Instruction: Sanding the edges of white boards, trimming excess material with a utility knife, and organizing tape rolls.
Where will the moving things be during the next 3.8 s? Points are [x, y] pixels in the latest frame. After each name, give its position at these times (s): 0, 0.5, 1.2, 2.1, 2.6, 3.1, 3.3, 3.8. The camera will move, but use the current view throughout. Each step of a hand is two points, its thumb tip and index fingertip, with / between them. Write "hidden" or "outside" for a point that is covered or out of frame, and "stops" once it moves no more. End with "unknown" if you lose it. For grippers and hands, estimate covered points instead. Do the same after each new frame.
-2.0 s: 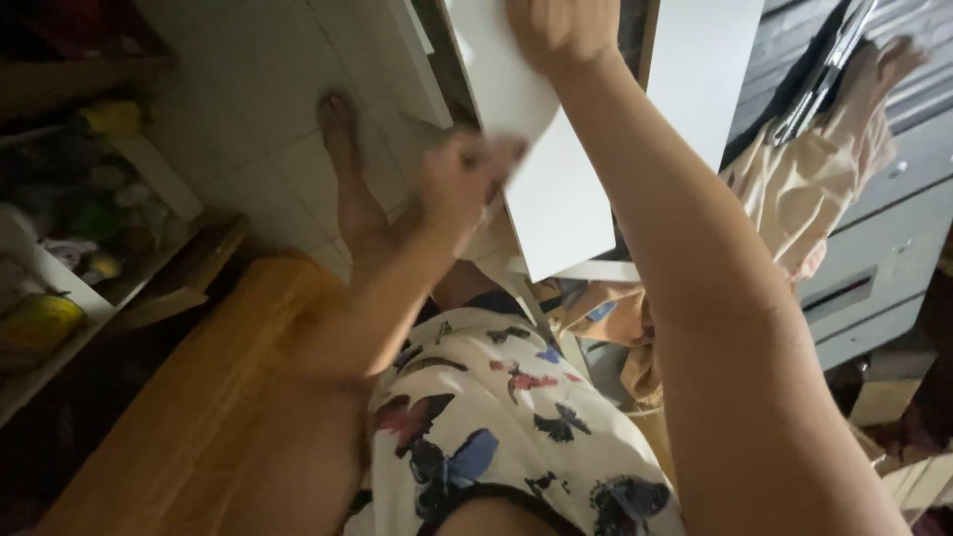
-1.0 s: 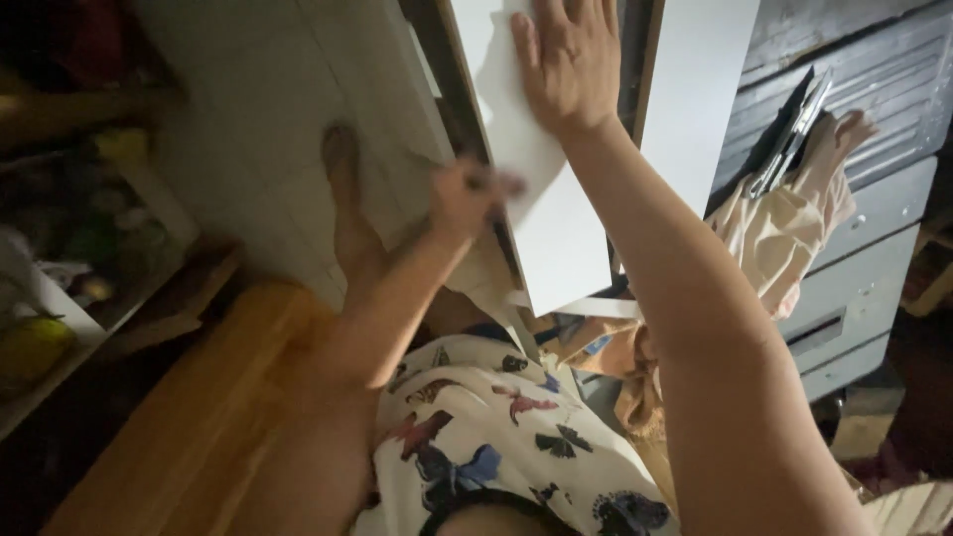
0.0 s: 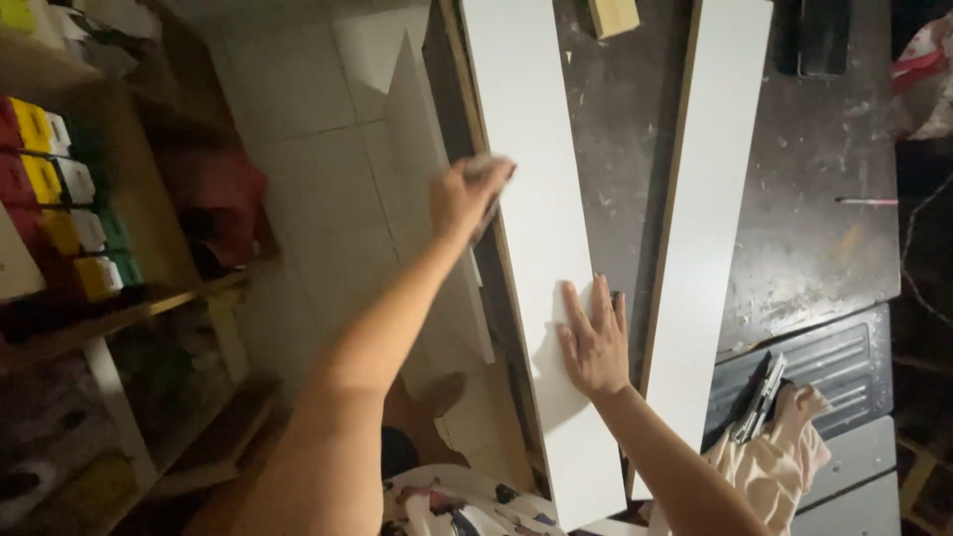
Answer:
long white board: [539, 208] [545, 231] [542, 231] [545, 279] [582, 321] [642, 388] [543, 304] [513, 233]
folded reddish sandpaper: [493, 186] [485, 152] outside hidden hidden [497, 218] [460, 212] [464, 218]
left hand: [511, 180]/[488, 189] [508, 127]/[483, 143] outside/[446, 9] [522, 365]/[561, 365] unknown
right hand: [561, 332]/[564, 288] [563, 335]/[566, 292] [565, 329]/[570, 288] [547, 523]/[617, 474] outside [706, 495]/[699, 497] [594, 377]/[614, 407] [562, 319]/[571, 335]

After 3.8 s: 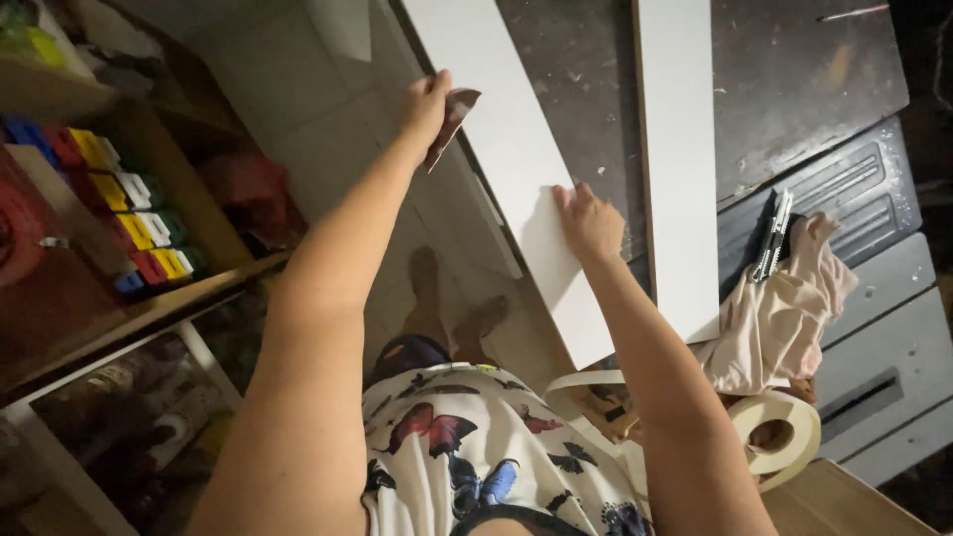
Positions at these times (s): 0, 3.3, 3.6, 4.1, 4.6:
long white board: [499, 119] [529, 183] [513, 141] [493, 83] [486, 65]
folded reddish sandpaper: [453, 119] [527, 310] [550, 281] [513, 201] [466, 104]
left hand: [446, 72]/[451, 96] [524, 306]/[516, 318] [557, 278]/[544, 288] [517, 188]/[506, 208] [479, 89]/[474, 108]
right hand: [560, 187]/[574, 205] [538, 158]/[539, 126] [547, 130]/[547, 104] [539, 139]/[546, 98] [530, 149]/[542, 106]

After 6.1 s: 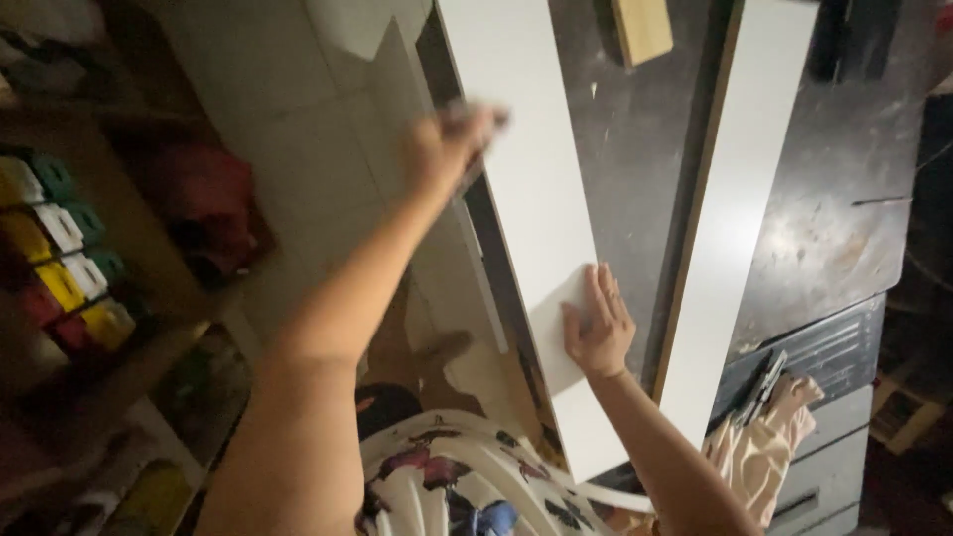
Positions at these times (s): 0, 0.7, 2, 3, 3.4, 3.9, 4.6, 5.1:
long white board: [536, 186] [559, 306] [610, 241] [613, 225] [622, 218] [628, 197] [601, 200] [626, 259]
folded reddish sandpaper: [476, 131] [487, 429] hidden [506, 118] [506, 118] [547, 191] [604, 295] [661, 461]
left hand: [495, 113]/[484, 132] [494, 420]/[476, 431] [580, 277]/[647, 251] [624, 263]/[653, 222] outside [634, 185]/[669, 162] [583, 306]/[637, 311] [652, 499]/[689, 503]
right hand: [569, 304]/[590, 266] [528, 386]/[555, 345] [638, 416]/[653, 417] [635, 356]/[649, 360] [652, 465]/[679, 475] [659, 455]/[683, 435] [647, 454]/[661, 451] [627, 447]/[628, 446]

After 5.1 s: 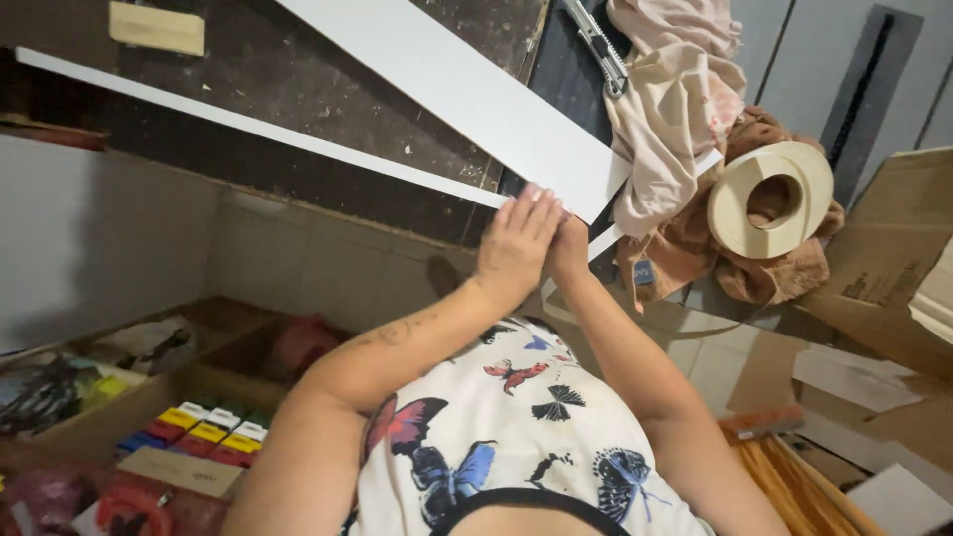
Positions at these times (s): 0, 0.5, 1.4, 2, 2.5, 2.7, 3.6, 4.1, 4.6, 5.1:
long white board: [290, 138] [323, 141] [286, 134] [301, 131] [303, 122] [288, 114] [311, 131] [315, 137] [291, 138] [300, 139]
folded reddish sandpaper: [533, 201] [475, 176] [186, 82] [87, 43] [165, 54] [275, 111] [407, 155] [515, 199] [384, 206] [367, 215]
left hand: [544, 234]/[561, 204] [484, 195]/[494, 175] [178, 89]/[181, 74] [96, 75]/[43, 31] [149, 81]/[146, 47] [260, 127]/[263, 104] [391, 190]/[414, 152] [519, 218]/[540, 208] [383, 240]/[389, 202] [197, 121]/[206, 117]
right hand: [535, 220]/[541, 218] [528, 215]/[533, 211] [362, 172]/[387, 159] [375, 167]/[394, 149] [388, 162]/[400, 137] [387, 165]/[399, 143] [536, 218]/[543, 204] [532, 213]/[533, 198] [513, 222]/[516, 200] [435, 193]/[432, 172]

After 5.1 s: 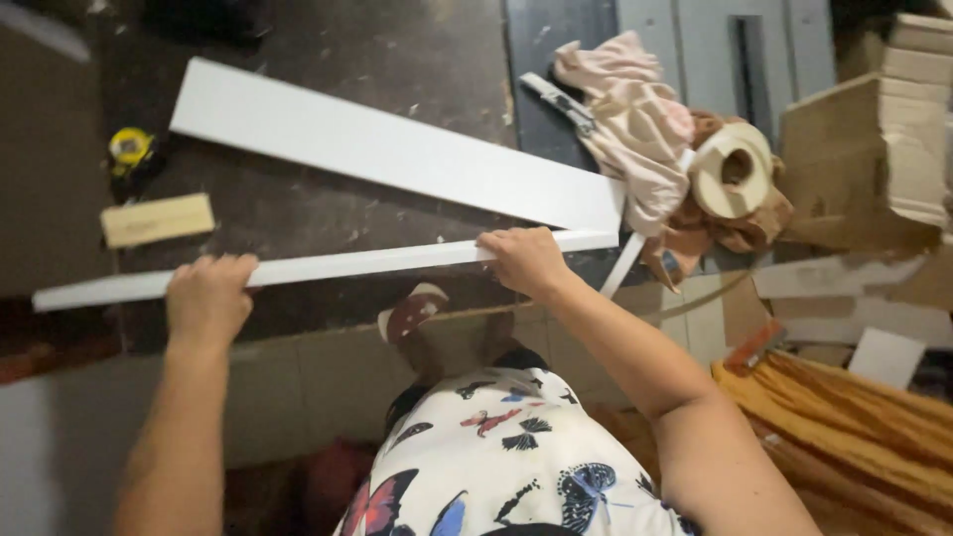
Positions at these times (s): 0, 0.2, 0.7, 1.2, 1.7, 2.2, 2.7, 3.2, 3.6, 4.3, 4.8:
long white board: [343, 265] [380, 198] [589, 26] [618, 1] [587, 14] [567, 20] [580, 9] stops
long white board: [395, 149] [395, 149] [395, 149] [395, 149] [395, 149] [422, 167] [424, 166] [362, 245] [363, 252] [378, 243] [366, 279]
folded reddish sandpaper: [412, 313] [412, 313] [412, 313] [412, 313] [412, 313] [412, 313] [412, 313] [412, 313] [412, 313] [433, 299] [414, 336]
left hand: [237, 288]/[245, 280] [244, 238]/[255, 212] [495, 45]/[510, 31] outside [510, 73]/[512, 71] [422, 170]/[460, 120] [429, 211]/[440, 131] [344, 286]/[362, 213] [327, 248]/[343, 220] [416, 288]/[408, 272] [410, 351]/[405, 337]
right hand: [494, 263]/[486, 245] [545, 172]/[524, 176] [720, 25]/[704, 5] [728, 13]/[723, 3] [707, 5]/outside [681, 54]/[678, 21] [564, 227]/[546, 145] [507, 291]/[476, 197] [499, 256]/[523, 235] [513, 248]/[517, 229] [513, 297]/[482, 286]

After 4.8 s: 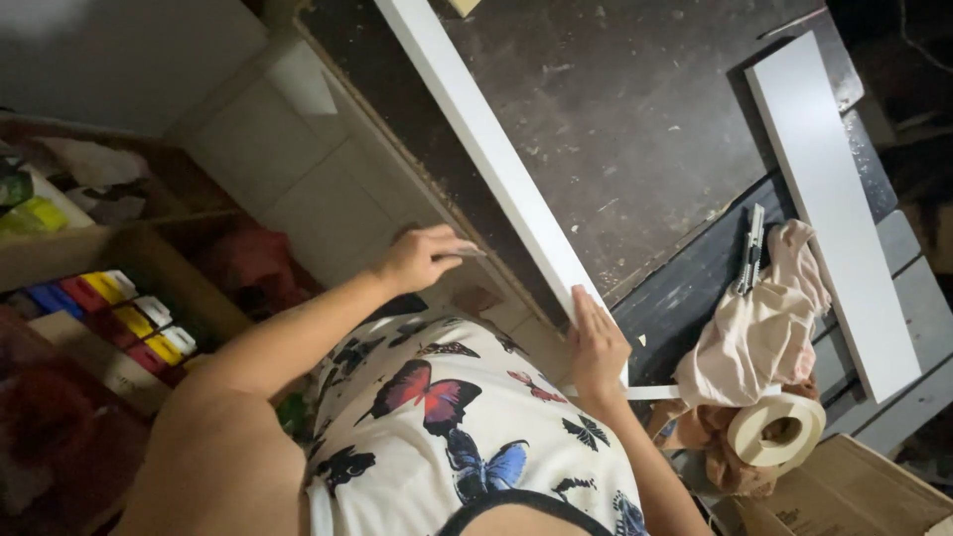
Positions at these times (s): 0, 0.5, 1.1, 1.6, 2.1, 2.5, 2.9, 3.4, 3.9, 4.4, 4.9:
long white board: [499, 179] [465, 165] [458, 169] [411, 148] [404, 139] [404, 137] [396, 129] [399, 125] [397, 116] [427, 159] [442, 190]
folded reddish sandpaper: [459, 252] [433, 233] [427, 236] [422, 212] [385, 150] [392, 160] [284, 44] [262, 14] [351, 108] [445, 225] [405, 193]
left hand: [462, 262]/[474, 249] [439, 241]/[440, 235] [420, 250]/[420, 217] [415, 227]/[412, 198] [379, 164]/[368, 131] [376, 160]/[363, 142] [260, 41]/[244, 10] [233, 15]/outside [327, 101]/[324, 72] [443, 239]/[439, 210] [416, 219]/[405, 194]
right hand: [579, 321]/[575, 290] [527, 322]/[513, 295] [493, 290]/[506, 228] [477, 266]/[491, 195] [443, 243]/[461, 174] [446, 244]/[466, 175] [437, 235]/[454, 171] [439, 235]/[455, 170] [440, 241]/[465, 172] [449, 246]/[470, 179] [532, 286]/[554, 254]

